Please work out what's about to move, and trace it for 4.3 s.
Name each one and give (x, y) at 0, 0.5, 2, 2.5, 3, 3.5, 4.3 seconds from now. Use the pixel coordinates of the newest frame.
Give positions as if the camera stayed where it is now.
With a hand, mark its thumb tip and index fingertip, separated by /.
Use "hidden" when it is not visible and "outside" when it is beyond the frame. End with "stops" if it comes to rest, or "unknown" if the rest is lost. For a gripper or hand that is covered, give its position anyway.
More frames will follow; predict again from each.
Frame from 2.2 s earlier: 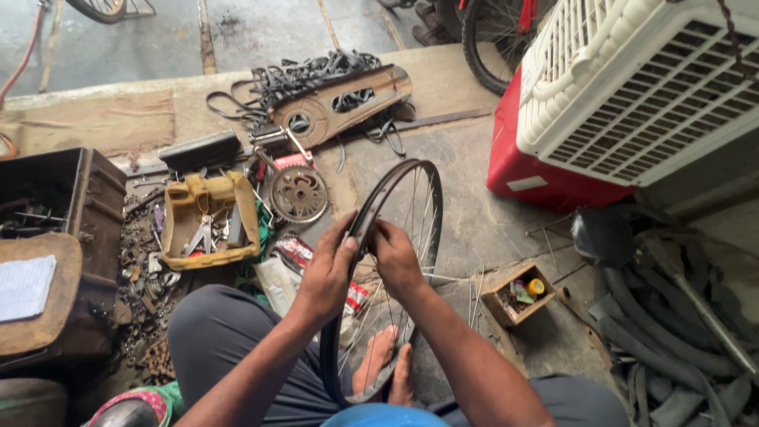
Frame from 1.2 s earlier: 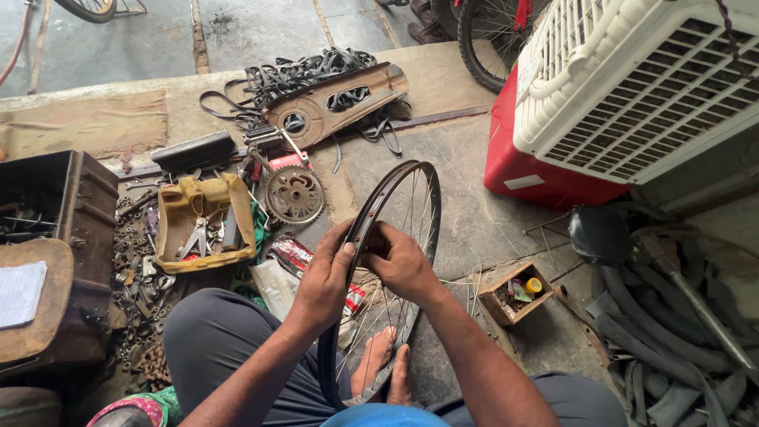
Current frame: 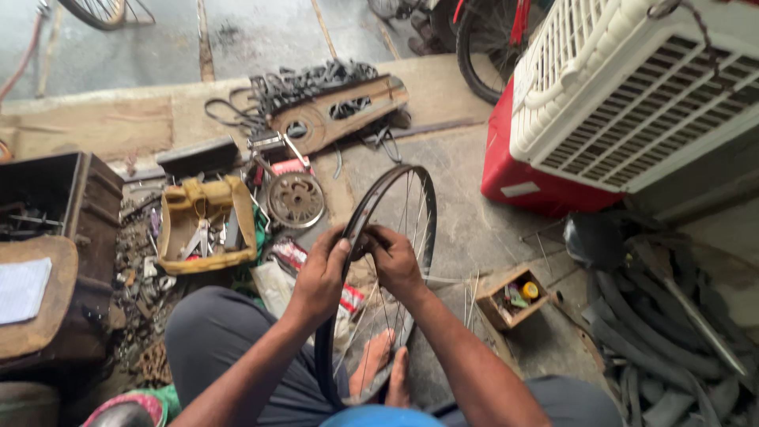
black spoked bicycle wheel: (376, 285) (377, 287) (379, 287) (389, 287) stops
small round metal spoke wrench: (363, 243) hidden hidden hidden (392, 269) (391, 269) hidden
left hand: (344, 242)/(347, 226) (346, 248)/(349, 231) (349, 254)/(352, 247) (369, 261)/(387, 245) (395, 263)/(384, 253) (394, 266)/(377, 256) (370, 252)/(371, 238)
right hand: (363, 238)/(356, 233) (351, 244)/(367, 236) (372, 237)/(352, 253) (398, 246)/(379, 250) (410, 251)/(381, 256) (395, 266)/(383, 257) (394, 247)/(375, 260)

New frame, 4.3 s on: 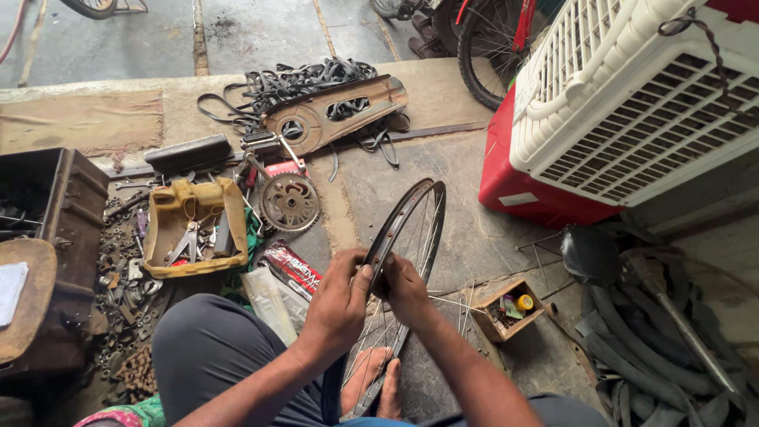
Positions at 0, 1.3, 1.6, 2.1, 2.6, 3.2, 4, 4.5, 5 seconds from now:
black spoked bicycle wheel: (383, 301) (378, 302) (376, 300) (370, 294) (375, 293) (373, 292) (372, 291) (372, 293) (386, 278)
small round metal spoke wrench: hidden (401, 284) (413, 306) (402, 335) (398, 342) hidden hidden hidden hidden
left hand: (366, 267)/(367, 251) (352, 269)/(355, 264) (343, 268)/(345, 281) (334, 225)/(337, 210) (334, 243)/(333, 226) (324, 202)/(331, 190) (319, 186)/(324, 184) (356, 190)/(353, 189) (401, 359)/(402, 342)
right hand: (390, 259)/(370, 271) (414, 274)/(416, 266) (418, 317)/(415, 296) (413, 331)/(406, 326) (406, 336)/(401, 335) (366, 250)/(357, 241) (362, 237)/(350, 222) (364, 225)/(350, 209) (396, 354)/(384, 333)

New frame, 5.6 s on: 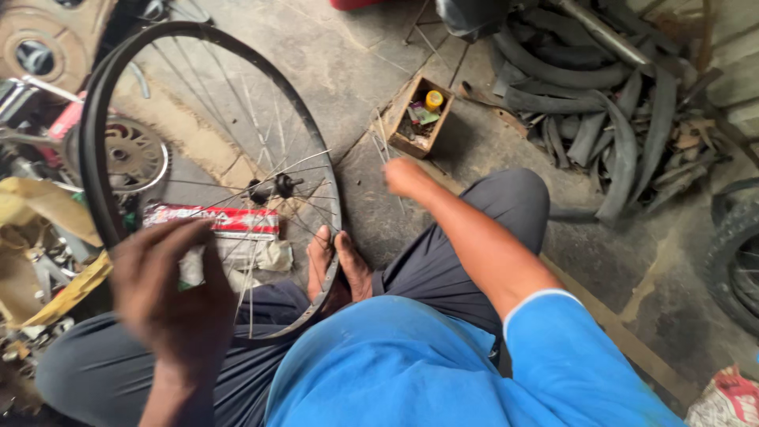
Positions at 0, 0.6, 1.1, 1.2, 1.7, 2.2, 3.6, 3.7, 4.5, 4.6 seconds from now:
black spoked bicycle wheel: (211, 184) (228, 190) (227, 191) (226, 190) (232, 180) (238, 196) (240, 194) (239, 194) (242, 201) (242, 201)
small round metal spoke wrench: hidden hidden hidden hidden (314, 211) (246, 159) (180, 143) (179, 142) (180, 150) (182, 150)
left hand: (214, 235)/(206, 224) (115, 197)/(148, 164) (136, 218)/(152, 200) (172, 241)/(161, 210) (208, 238)/(180, 168) (175, 197)/(97, 128) (164, 186)/(135, 144) (162, 183)/(138, 145) (170, 180)/(124, 139) (171, 177)/(128, 134)
right hand: (389, 182)/(386, 181) (374, 179)/(372, 175) (308, 196)/(303, 193) (301, 173)/(294, 171) (311, 212)/(296, 201) (245, 181)/(244, 159) (167, 154)/(183, 136) (158, 144)/(186, 133) (173, 162)/(166, 122) (174, 156)/(160, 127)

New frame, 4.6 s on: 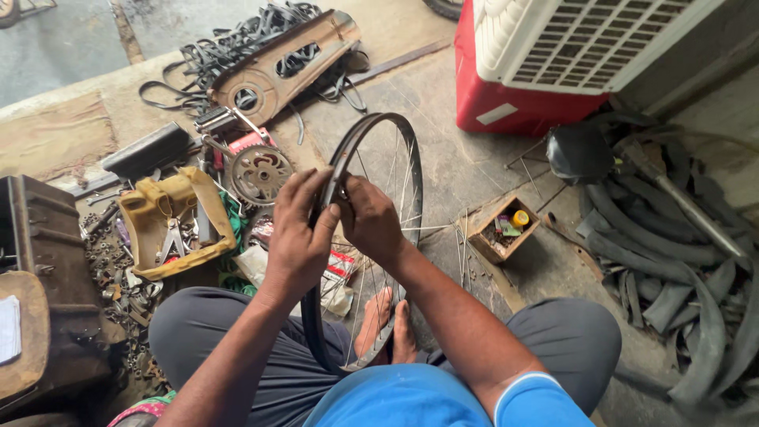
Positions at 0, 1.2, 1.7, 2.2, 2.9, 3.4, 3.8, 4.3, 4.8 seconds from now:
small round metal spoke wrench: (343, 193) (351, 186) (336, 213) (339, 213) (343, 214) (339, 209) (343, 213) (348, 217) (353, 221)
left hand: (334, 209)/(323, 173) (317, 201)/(315, 167) (311, 200)/(313, 176) (315, 198)/(320, 179) (320, 201)/(324, 183) (318, 199)/(314, 219) (317, 198)/(315, 185) (329, 201)/(329, 181) (324, 201)/(329, 194)
right hand: (336, 196)/(338, 174) (341, 192)/(353, 186) (338, 219)/(338, 204) (331, 201)/(321, 199) (317, 207)/(342, 203) (323, 222)/(338, 193) (331, 216)/(326, 207) (345, 193)/(328, 203) (354, 207)/(354, 203)

